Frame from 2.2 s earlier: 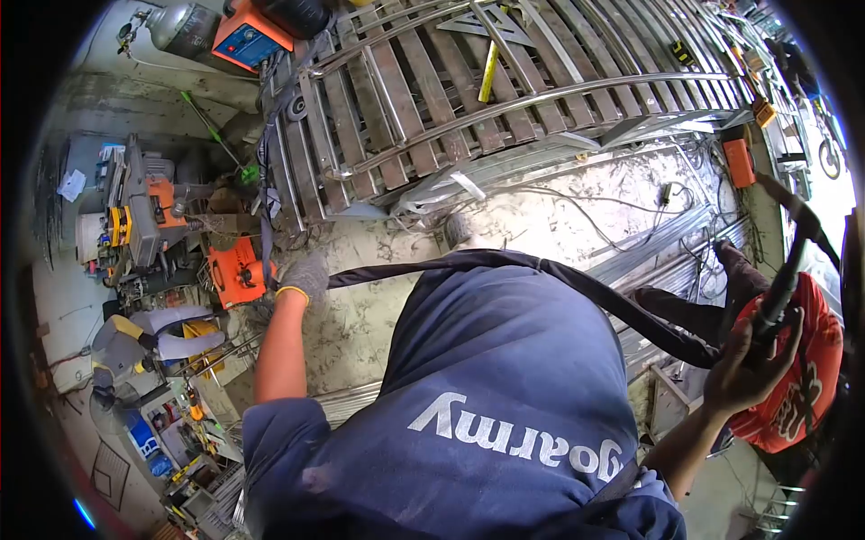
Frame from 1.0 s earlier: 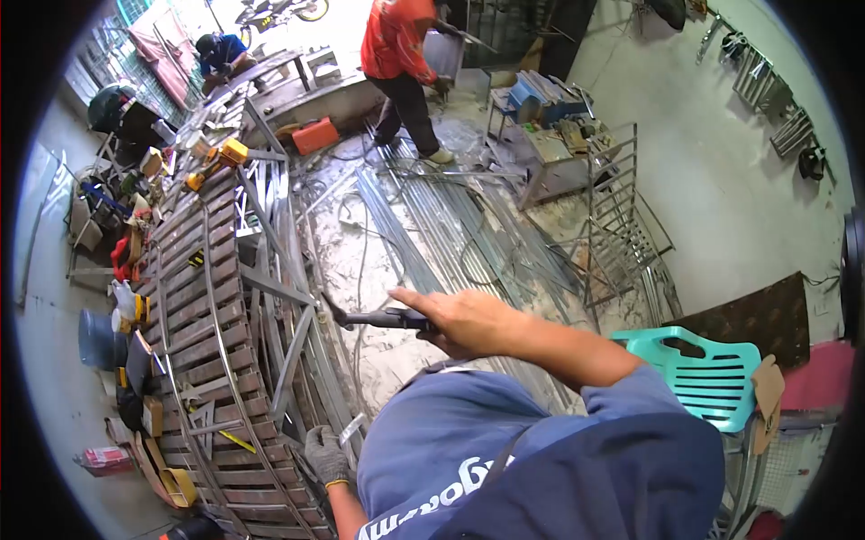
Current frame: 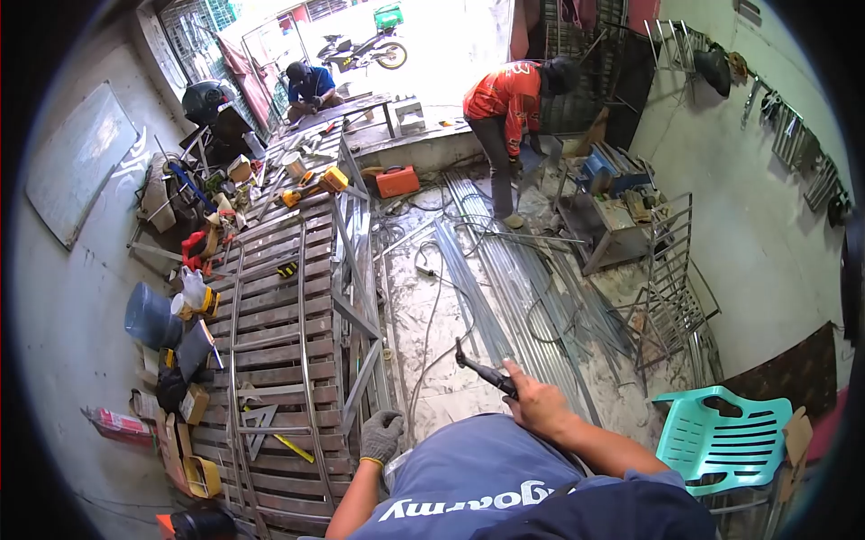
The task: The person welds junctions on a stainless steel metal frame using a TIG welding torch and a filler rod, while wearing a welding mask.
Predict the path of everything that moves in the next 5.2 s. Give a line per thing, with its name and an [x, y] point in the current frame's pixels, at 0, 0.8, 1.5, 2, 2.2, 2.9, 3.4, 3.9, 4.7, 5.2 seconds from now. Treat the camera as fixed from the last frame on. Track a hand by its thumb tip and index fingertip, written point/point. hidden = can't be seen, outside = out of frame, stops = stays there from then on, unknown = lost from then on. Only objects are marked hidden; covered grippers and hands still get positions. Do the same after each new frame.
black TIG welding torch: [489, 375] [443, 382] [300, 228] [289, 268] [295, 279] [295, 293] [293, 300] stops
thin metal filler rod: hidden hidden [298, 367] [298, 337] stops
left hand: [400, 419]/[399, 417] [365, 410]/[367, 408] [306, 381]/[308, 381] [303, 344]/[306, 347] [303, 344]/[305, 347] [300, 344]/[300, 345] stops
right hand: [510, 401]/[511, 362] [466, 406]/[451, 366] [319, 239]/[298, 210] [304, 258]/[281, 255] [306, 266]/[288, 264] [303, 281]/[288, 283] [302, 287]/[286, 290] stops

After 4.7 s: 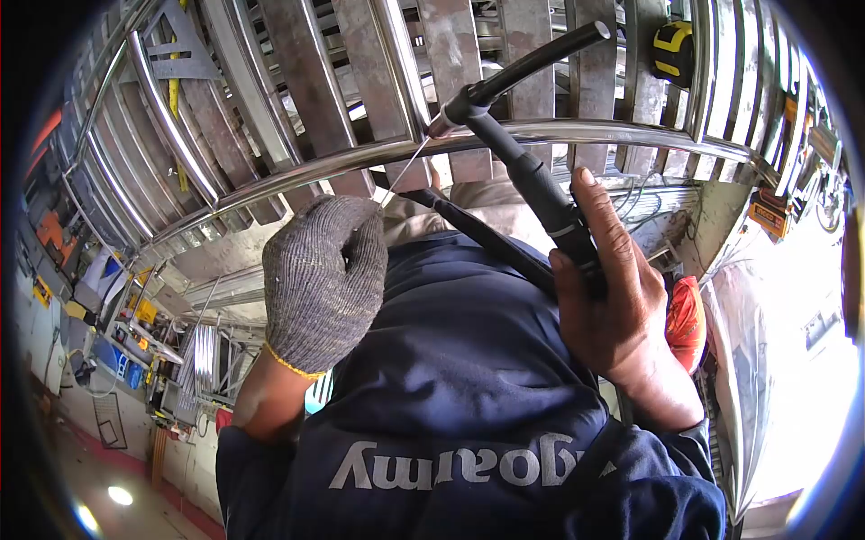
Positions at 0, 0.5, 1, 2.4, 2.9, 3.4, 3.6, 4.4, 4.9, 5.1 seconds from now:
black TIG welding torch: [537, 185] [532, 186] [531, 190] [526, 199] [551, 195] [538, 199] stops
right hand: [566, 259]/[586, 171] [565, 266]/[576, 181] [560, 262]/[584, 175] [553, 274]/[561, 199] [559, 273]/[626, 202] [556, 268]/[591, 197] [553, 263]/[585, 187] [559, 268]/[596, 191] [558, 265]/[588, 190] [557, 267]/[582, 188]

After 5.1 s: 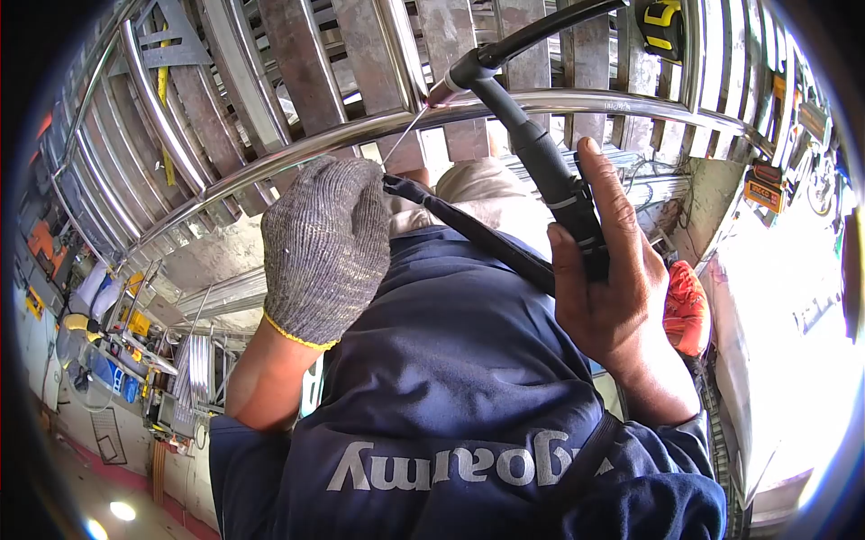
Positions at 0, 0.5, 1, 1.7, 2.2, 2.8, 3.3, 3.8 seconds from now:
right hand: [568, 231]/[592, 140] [566, 234]/[587, 149] [563, 234]/[588, 145] [559, 234]/[582, 151] [558, 238]/[596, 153] [556, 240]/[591, 153] [557, 243]/[599, 155] [551, 246]/[564, 169]

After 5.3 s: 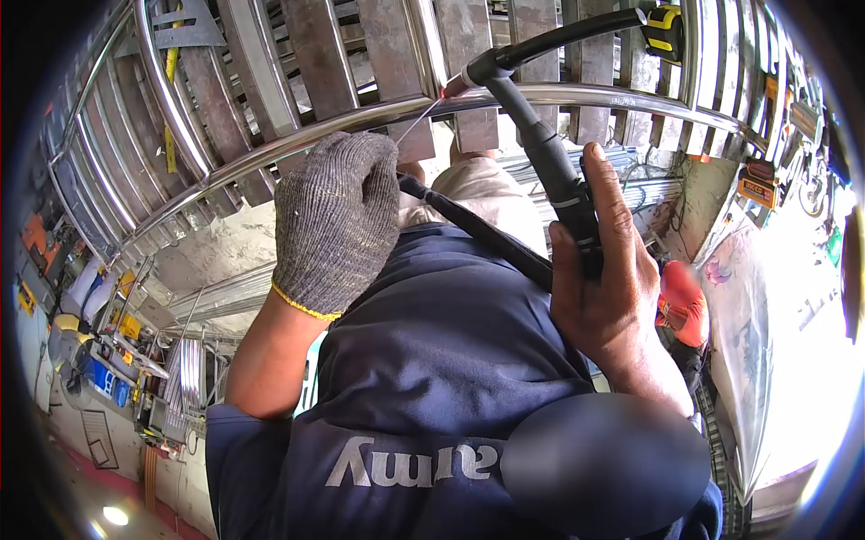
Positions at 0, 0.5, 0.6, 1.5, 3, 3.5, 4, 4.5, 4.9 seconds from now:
black TIG welding torch: [547, 154] [547, 154] [546, 154] [547, 158] [539, 164] [539, 167] [536, 172] stops
right hand: [566, 226]/[599, 142] [566, 231]/[598, 151] [564, 234]/[595, 153] [566, 230]/[605, 151] [552, 240]/[581, 166] [550, 240]/[598, 168] [543, 244]/[579, 171] [545, 245]/[584, 175] [532, 252]/[582, 178]

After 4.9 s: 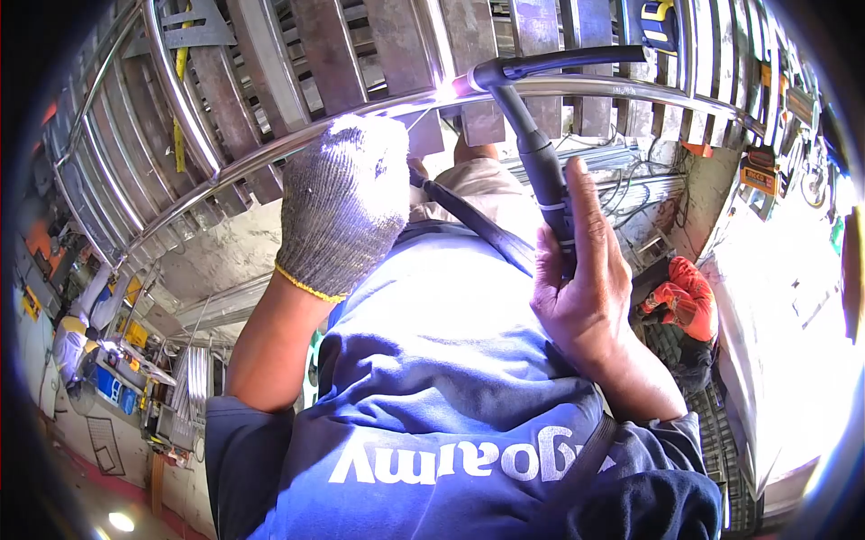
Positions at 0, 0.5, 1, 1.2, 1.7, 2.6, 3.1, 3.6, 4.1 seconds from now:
black TIG welding torch: [541, 161] [581, 239] [583, 291] [582, 282] [509, 229] [482, 200] [477, 199] [475, 199] [470, 199]
thin metal filler rod: [420, 116] [416, 126] [414, 123] [404, 100] [417, 98] stops
left hand: [398, 155]/[395, 135] [398, 161]/[386, 147] [380, 143]/[362, 130] [369, 104]/[349, 93] [377, 107]/[365, 93] [375, 104]/[370, 91] [375, 113]/[362, 97] [381, 95]/[370, 90] [385, 97]/[363, 86]
right hand: [544, 235]/[589, 159] [558, 292]/[647, 254] [568, 327]/[639, 299] [562, 328]/[627, 295] [482, 286]/[552, 259] [452, 261]/[520, 228] [440, 262]/[503, 223] [444, 259]/[523, 232] [437, 262]/[509, 228]

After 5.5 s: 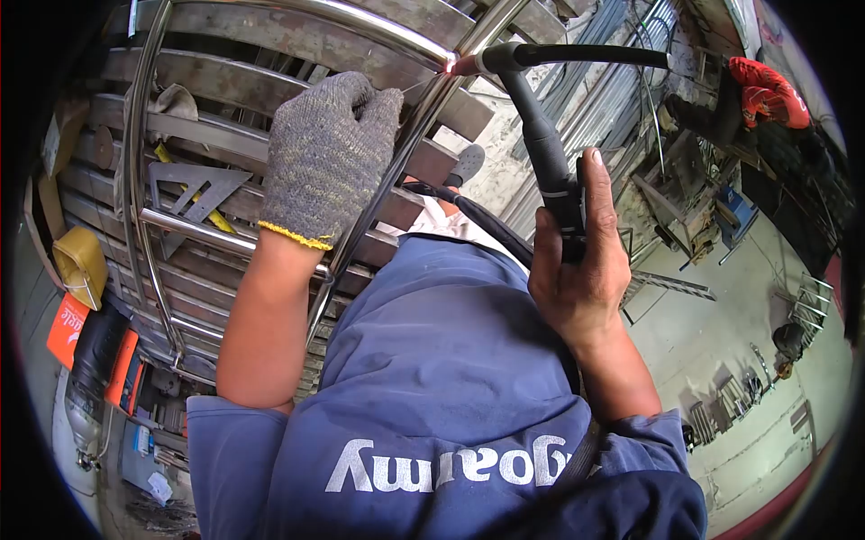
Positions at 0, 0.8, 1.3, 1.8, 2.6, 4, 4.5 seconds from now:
black TIG welding torch: [543, 143] [543, 150] [533, 153] [536, 152] [545, 153] [527, 157] [518, 158]
left hand: [395, 94]/[368, 108] [392, 90]/[360, 92] [391, 89]/[357, 91] stops
right hand: [551, 213]/[597, 152] [542, 218]/[598, 161] [536, 216]/[579, 160] [536, 217]/[581, 162] [537, 221]/[589, 166] [524, 221]/[572, 167] [517, 223]/[557, 168]

